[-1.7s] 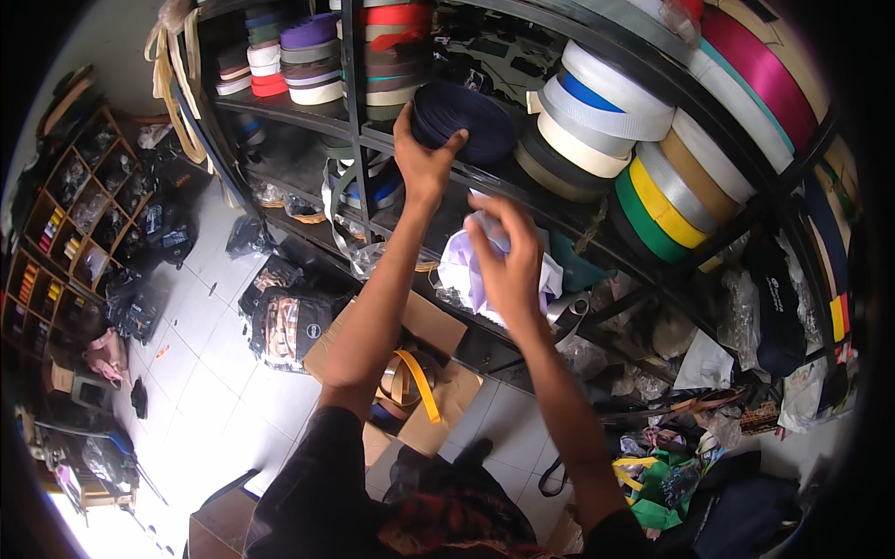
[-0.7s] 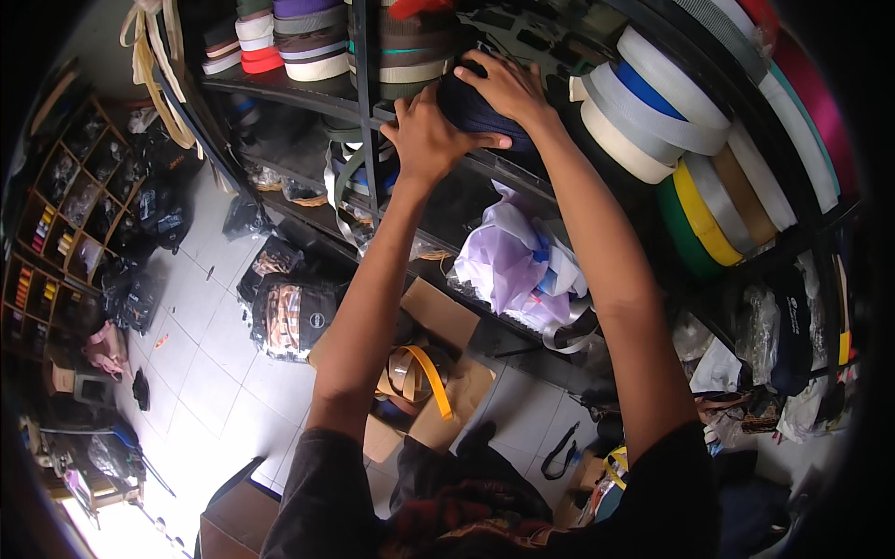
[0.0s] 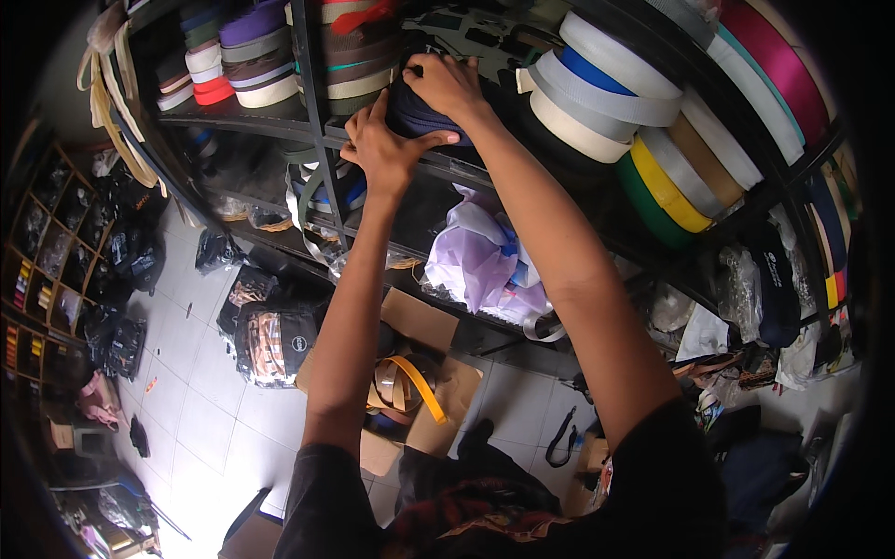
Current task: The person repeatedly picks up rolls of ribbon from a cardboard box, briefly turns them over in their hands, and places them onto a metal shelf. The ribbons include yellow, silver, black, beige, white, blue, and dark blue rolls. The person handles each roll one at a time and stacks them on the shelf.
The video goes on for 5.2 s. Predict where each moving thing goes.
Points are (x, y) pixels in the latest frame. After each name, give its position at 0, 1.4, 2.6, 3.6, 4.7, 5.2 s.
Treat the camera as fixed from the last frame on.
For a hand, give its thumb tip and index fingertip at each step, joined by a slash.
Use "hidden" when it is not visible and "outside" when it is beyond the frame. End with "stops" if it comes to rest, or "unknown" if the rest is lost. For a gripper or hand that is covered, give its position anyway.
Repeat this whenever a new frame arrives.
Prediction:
navy blue ribbon roll: (424, 106) (461, 106) stops
left hand: (454, 141)/(387, 93) (410, 128)/(376, 98) (446, 547)/(454, 541) outside outside outside
right hand: (408, 76)/(410, 70) (496, 484)/(495, 481) outside outside outside outside

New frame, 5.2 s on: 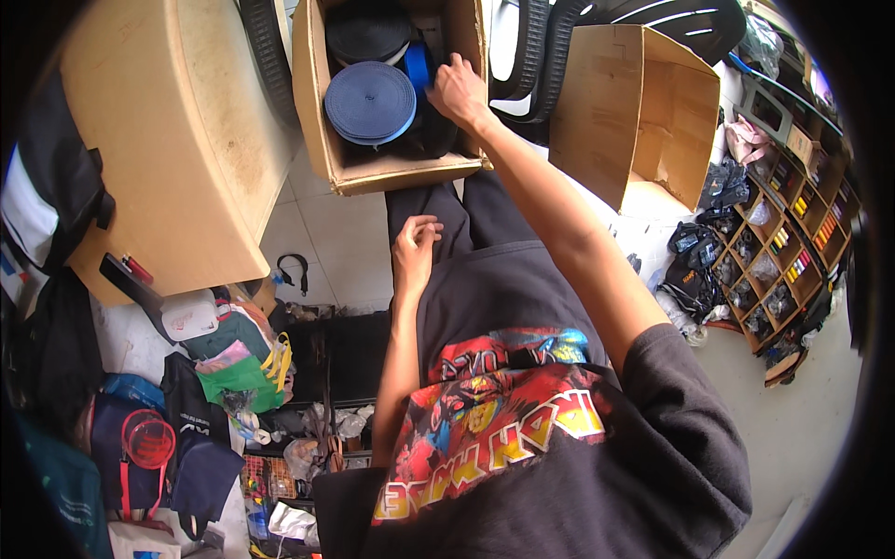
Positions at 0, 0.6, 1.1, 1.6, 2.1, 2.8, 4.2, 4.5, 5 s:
bright blue ribbon roll: (417, 66) (412, 54) (470, 40) (550, 278) (536, 427) (507, 439) (465, 465) (488, 470) (524, 471)
left hand: (430, 223)/(434, 220) (436, 239)/(440, 236) (449, 223)/(452, 219) (506, 285)/(532, 237) (474, 444)/(454, 414) (499, 436)/(484, 439) (495, 460)/(486, 455) (509, 468)/(503, 459) (541, 466)/(537, 458)
right hand: (429, 83)/(441, 70) (404, 75)/(419, 65) (484, 58)/(507, 47) (594, 281)/(570, 239) (592, 425)/(559, 403) (515, 448)/(502, 437) (454, 466)/(444, 457) (485, 469)/(469, 464) (522, 473)/(508, 470)

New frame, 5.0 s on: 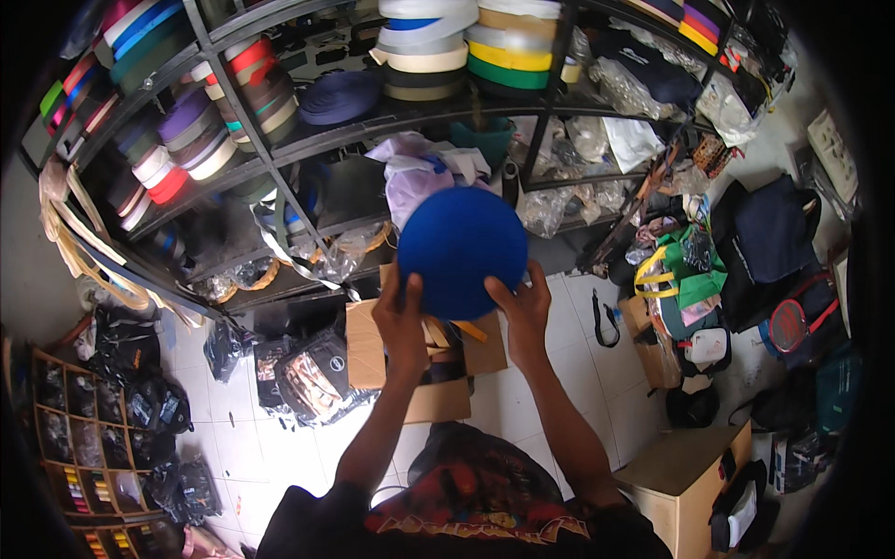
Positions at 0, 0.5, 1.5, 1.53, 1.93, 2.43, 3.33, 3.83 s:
bright blue ribbon roll: (463, 253) (344, 84) (349, 83) (349, 83) (349, 83) (349, 83) hidden hidden
left hand: (417, 271)/(401, 253) (310, 92)/(297, 95) (418, 269)/(419, 263) (432, 288)/(435, 282) (470, 403)/(470, 400) (523, 480)/(520, 478) (576, 446)/(568, 446) (626, 504)/(621, 502)
right hand: (489, 275)/(504, 258) (352, 113)/(375, 88) (463, 298)/(465, 291) (470, 315)/(471, 310) (483, 414)/(484, 411) (528, 482)/(528, 478) (553, 555)/(546, 554) (528, 550)/(524, 549)

